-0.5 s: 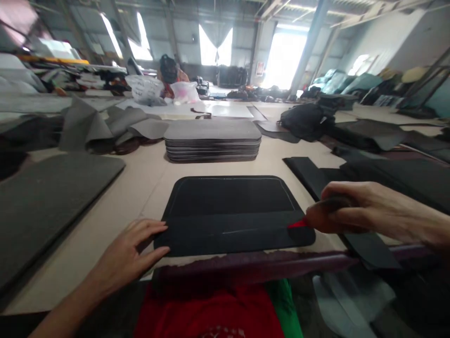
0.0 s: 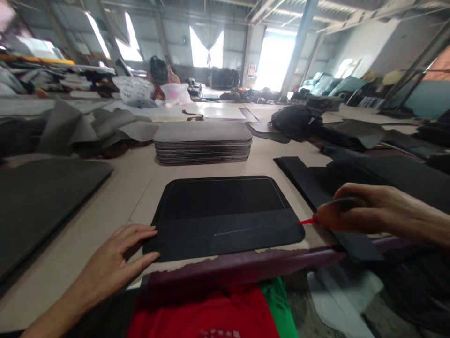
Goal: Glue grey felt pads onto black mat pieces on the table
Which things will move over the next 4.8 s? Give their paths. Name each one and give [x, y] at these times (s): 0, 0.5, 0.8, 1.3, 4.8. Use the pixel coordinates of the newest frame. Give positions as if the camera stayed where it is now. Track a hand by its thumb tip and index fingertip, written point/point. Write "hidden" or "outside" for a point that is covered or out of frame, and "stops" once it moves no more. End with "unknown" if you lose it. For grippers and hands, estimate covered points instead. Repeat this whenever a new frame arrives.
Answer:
glue bottle with red nozzle: hidden [357, 186] [331, 152] [283, 145] hidden
grey felt pad: [39, 211] [39, 211] [39, 211] [39, 211] outside
left hand: [157, 253]/[156, 234] [155, 252]/[156, 236] [155, 250]/[156, 235] [150, 248]/[155, 236] outside

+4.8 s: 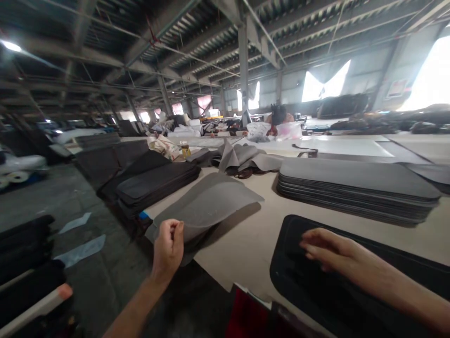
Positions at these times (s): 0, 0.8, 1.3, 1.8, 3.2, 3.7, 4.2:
grey felt pad: [207, 202] [213, 243] [247, 245] [385, 275] outside [442, 324] [436, 321]
left hand: [181, 224]/[179, 227] [177, 243]/[166, 246] [175, 239]/[176, 235] unknown
right hand: [309, 250]/[304, 243] [259, 211]/[263, 209] [295, 209]/[293, 203] outside outside outside outside

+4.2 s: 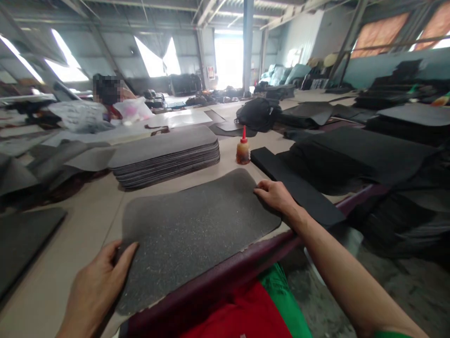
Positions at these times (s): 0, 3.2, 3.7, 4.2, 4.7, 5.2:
grey felt pad: [193, 233] [214, 223] [213, 226] [208, 225] [208, 226] [213, 224]
left hand: [131, 243]/[126, 246] [136, 242]/[133, 237] [123, 239]/[129, 233] [194, 223]/[187, 207] [192, 222]/[185, 207] [190, 221]/[185, 207]

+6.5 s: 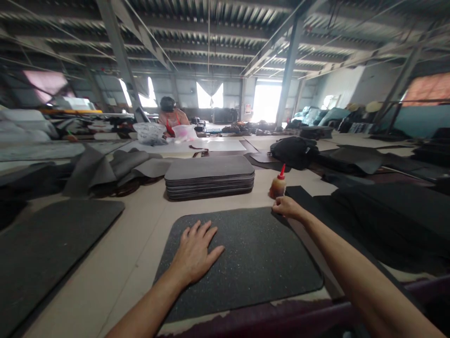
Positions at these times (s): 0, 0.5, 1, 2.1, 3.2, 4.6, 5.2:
grey felt pad: [239, 256] [241, 258] [237, 253] [234, 253] [238, 254] [236, 253] [237, 272]
left hand: [221, 246]/[217, 229] [224, 249]/[218, 230] [197, 236]/[191, 220] [183, 218]/[178, 219] [207, 242]/[200, 224] [178, 239]/[179, 223] outside/[190, 287]
right hand: [269, 208]/[275, 211] [262, 218]/[260, 212] [263, 228]/[258, 223] [260, 226]/[257, 219] [262, 229]/[258, 222] [275, 226]/[284, 216] [321, 319]/[293, 277]

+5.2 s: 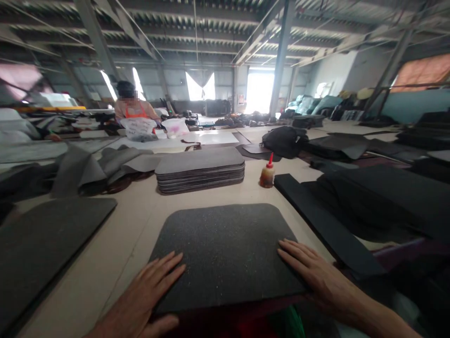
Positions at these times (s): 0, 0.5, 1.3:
grey felt pad: [226, 253] [221, 201] [194, 155]
left hand: [169, 318]/[182, 270] [133, 236]/[150, 230] [156, 164]/[168, 161]
right hand: [300, 286]/[277, 254] [284, 190]/[272, 187] [241, 152]/[236, 155]

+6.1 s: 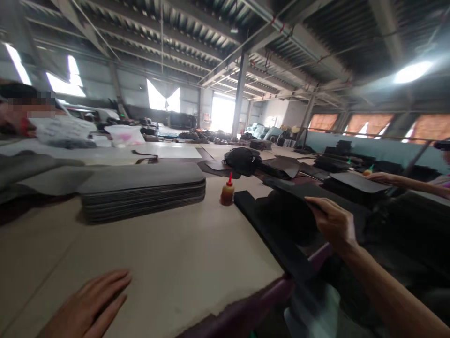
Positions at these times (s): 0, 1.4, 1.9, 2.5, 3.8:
glue bottle with red nozzle: [227, 192] [227, 192] [227, 192] [227, 192] [224, 184]
black mat piece: [299, 208] [170, 281] [169, 282] [153, 282] [172, 270]
left hand: [118, 300]/[133, 278] [63, 289]/[56, 268] [138, 293]/[141, 266] unknown
right hand: [312, 205]/[304, 199] [197, 264]/[193, 247] [197, 258]/[191, 244] [195, 239]/[191, 230] [217, 193]/[226, 184]

